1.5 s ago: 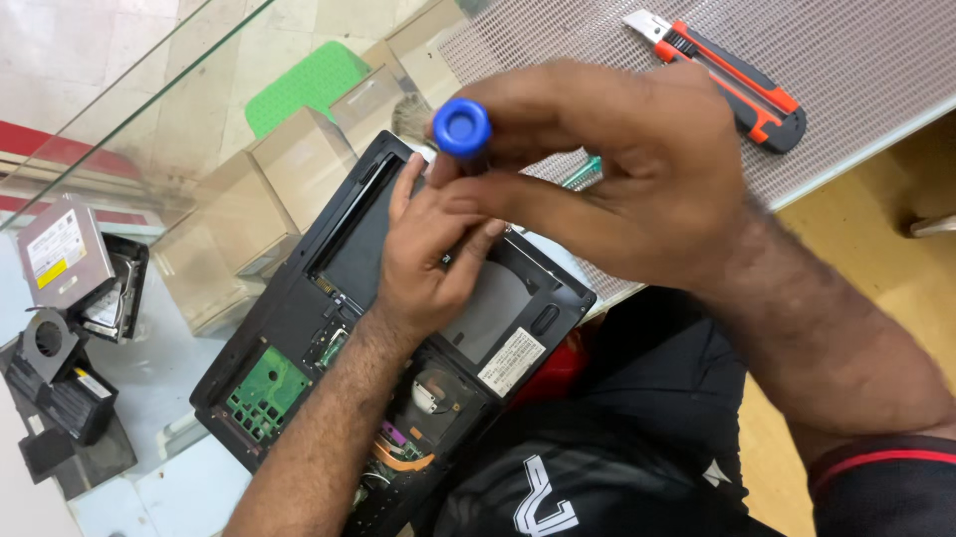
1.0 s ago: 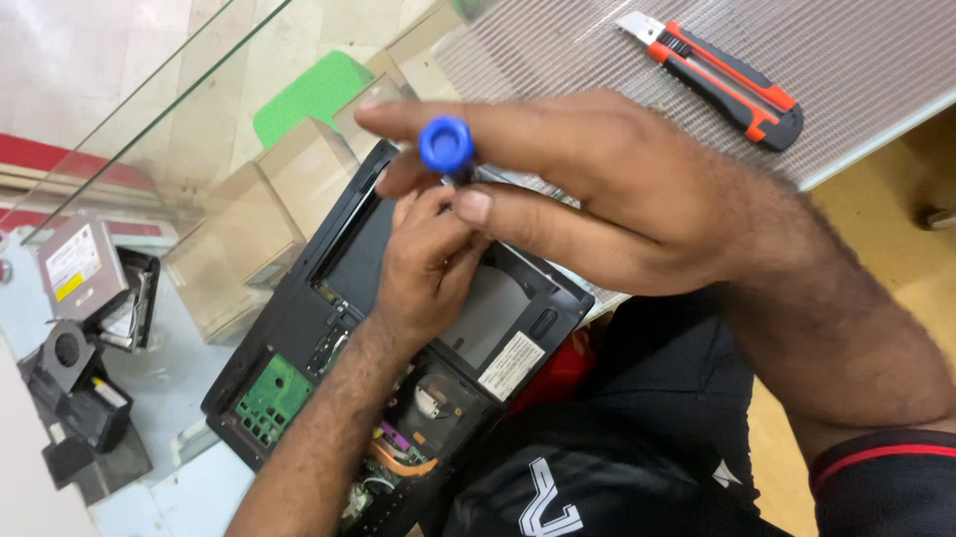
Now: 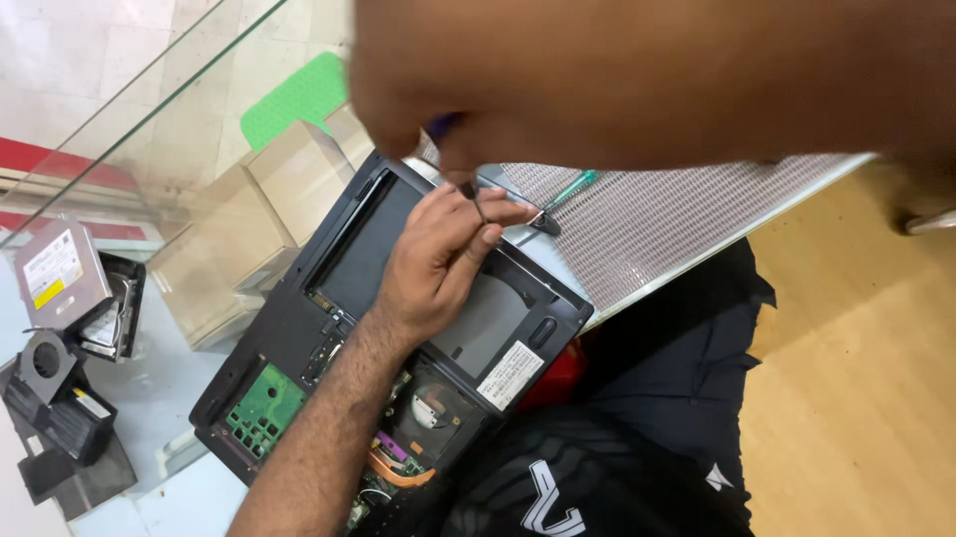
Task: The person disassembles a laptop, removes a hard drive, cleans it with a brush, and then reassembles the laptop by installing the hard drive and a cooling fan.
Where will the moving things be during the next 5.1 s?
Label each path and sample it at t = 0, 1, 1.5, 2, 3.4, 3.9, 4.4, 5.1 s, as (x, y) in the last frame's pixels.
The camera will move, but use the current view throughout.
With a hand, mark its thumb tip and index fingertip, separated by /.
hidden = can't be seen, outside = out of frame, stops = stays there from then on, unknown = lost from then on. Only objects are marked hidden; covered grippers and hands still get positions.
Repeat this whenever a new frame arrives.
long screwdriver with black handle and blue cap: (460, 170) (465, 181) hidden hidden hidden hidden (613, 69) (425, 198)
left hand: (498, 238)/(528, 223) (496, 239)/(523, 235) (499, 230)/(525, 220) (505, 233)/(533, 226) (474, 238)/(474, 247) (480, 247)/(491, 237) (377, 211)/(402, 160) (286, 312)/(330, 274)
right hand: (432, 156)/(465, 132) (488, 172)/(491, 170) unknown

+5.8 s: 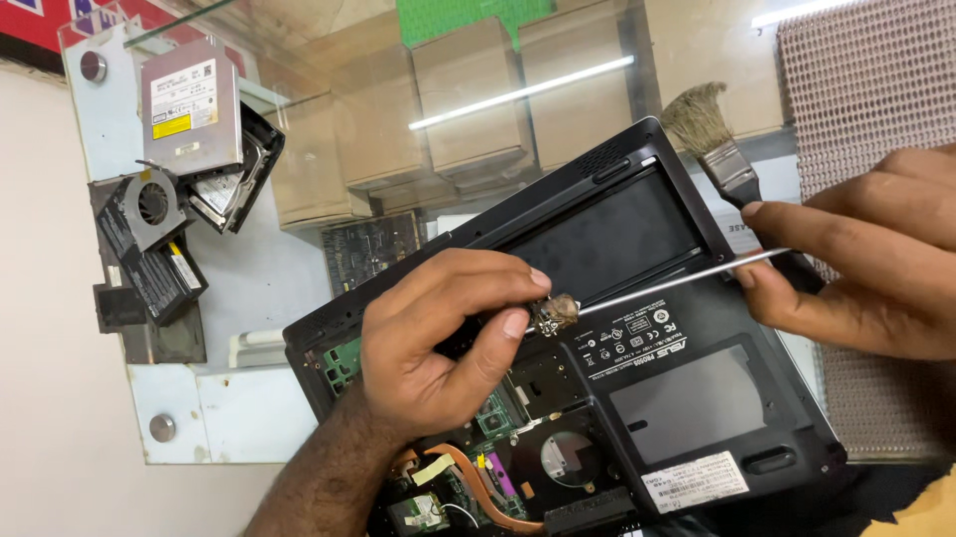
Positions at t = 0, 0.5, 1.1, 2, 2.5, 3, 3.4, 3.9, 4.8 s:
long screwdriver with black handle and blue cap: (762, 257) (769, 251) (766, 234) (769, 236) (751, 235) (730, 247) (732, 243) (724, 249) (713, 261)
left hand: (517, 319)/(536, 296) (524, 329)/(537, 316) (526, 321)/(535, 310) (532, 328)/(535, 321) (543, 308)/(533, 300) (538, 311)/(535, 307) (525, 314)/(530, 309) (541, 316)/(540, 309) (520, 300)/(531, 316)
right hand: (736, 268)/(754, 218) (744, 264)/(761, 213) (752, 267)/(766, 206) (773, 254)/(759, 223) (799, 251)/(727, 219) (784, 246)/(703, 241) (733, 256)/(717, 218) (737, 267)/(712, 228) (721, 266)/(720, 241)

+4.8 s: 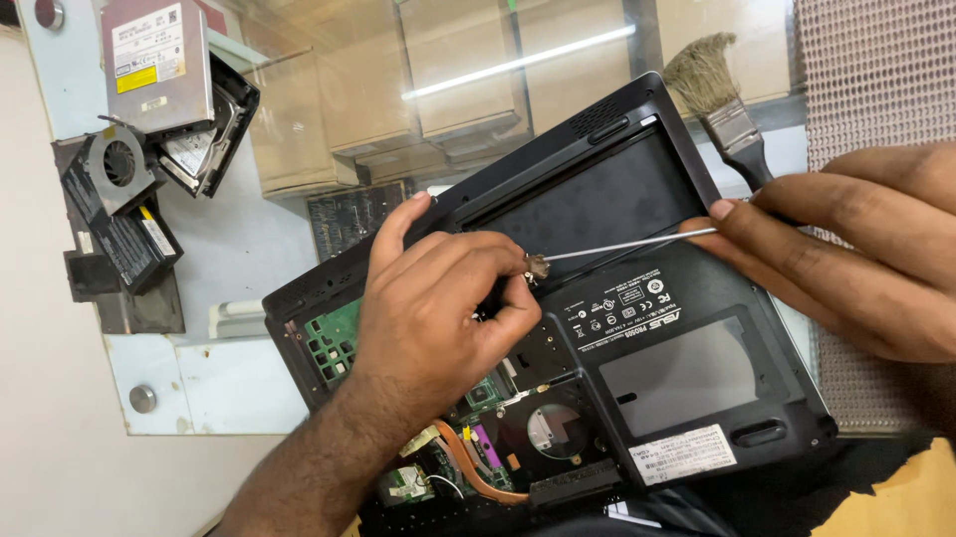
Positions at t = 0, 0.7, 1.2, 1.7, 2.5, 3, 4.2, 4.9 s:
long screwdriver with black handle and blue cap: (714, 230) (720, 218) (725, 214) (716, 221) (770, 197) (787, 189) (786, 196) (773, 196)
left hand: (510, 270)/(520, 287) (523, 286)/(523, 287) (511, 279)/(506, 282) (516, 285)/(521, 294) (469, 263)/(448, 257) (481, 269)/(471, 243) (496, 283)/(476, 259) (511, 260)/(498, 254)
right hand: (722, 235)/(723, 208) (702, 225)/(731, 189) (705, 221)/(728, 189) (693, 224)/(725, 202) (759, 214)/(771, 179) (783, 206)/(779, 203) (778, 219)/(771, 202) (789, 209)/(746, 189)

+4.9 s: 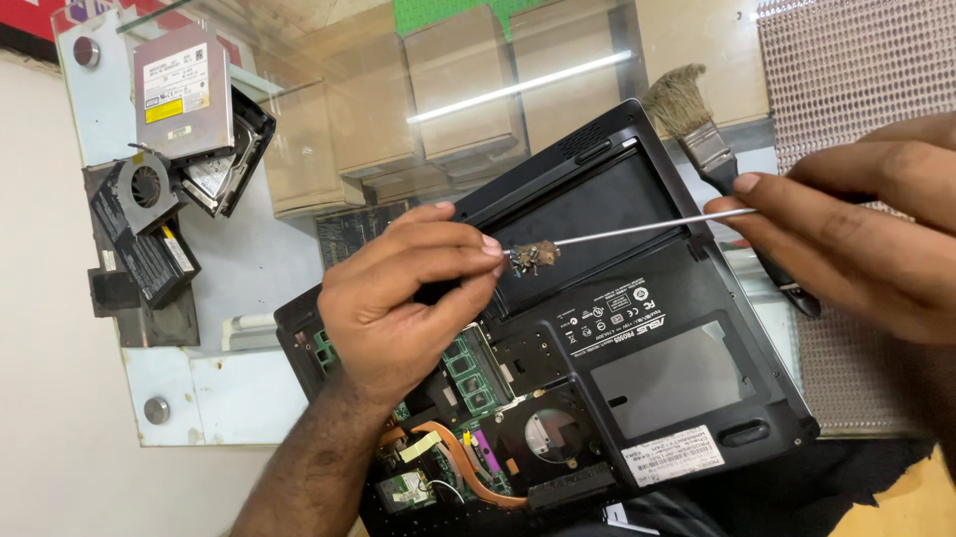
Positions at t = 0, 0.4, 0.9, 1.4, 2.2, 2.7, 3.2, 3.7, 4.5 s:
long screwdriver with black handle and blue cap: (739, 212) (741, 209) (743, 226) outside outside outside outside outside outside
left hand: (505, 272)/(492, 266) (519, 296)/(502, 237) (570, 294)/(565, 292) (883, 387)/(875, 365) (855, 364)/(865, 343) (829, 386)/(826, 365) (825, 374)/(831, 361) (823, 361)/(830, 349) (816, 359)/(818, 352)
right hand: (755, 223)/(714, 205) (716, 215)/(744, 190) (684, 260)/(789, 200) outside outside outside outside outside outside

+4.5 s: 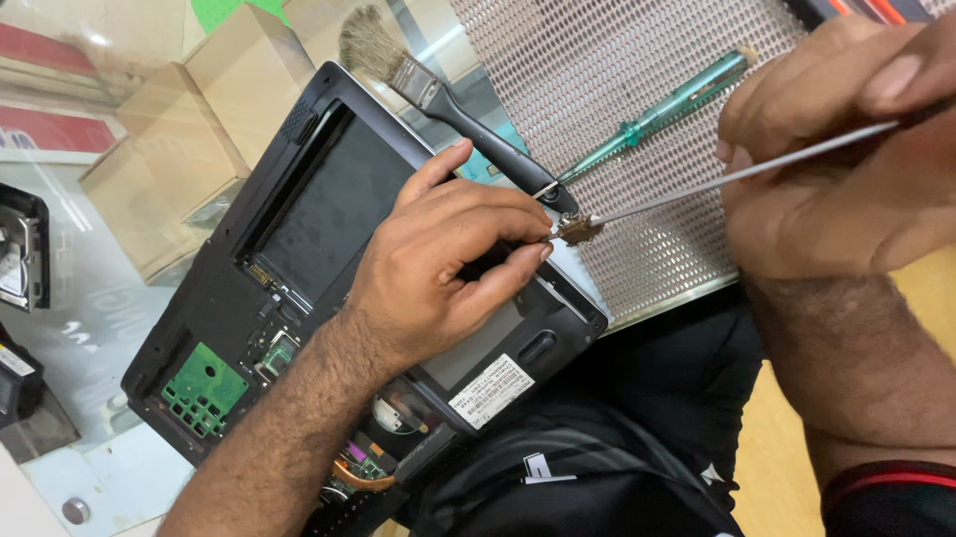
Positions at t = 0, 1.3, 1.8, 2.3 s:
long screwdriver with black handle and blue cap: (836, 143) (803, 182) (769, 197) (737, 203)
left hand: (546, 255)/(543, 248) (566, 277)/(572, 269) (568, 278)/(572, 269) (541, 276)/(567, 272)
right hand: outside/(885, 100) (911, 181)/(840, 150) (866, 207)/(800, 168) (718, 236)/(718, 177)

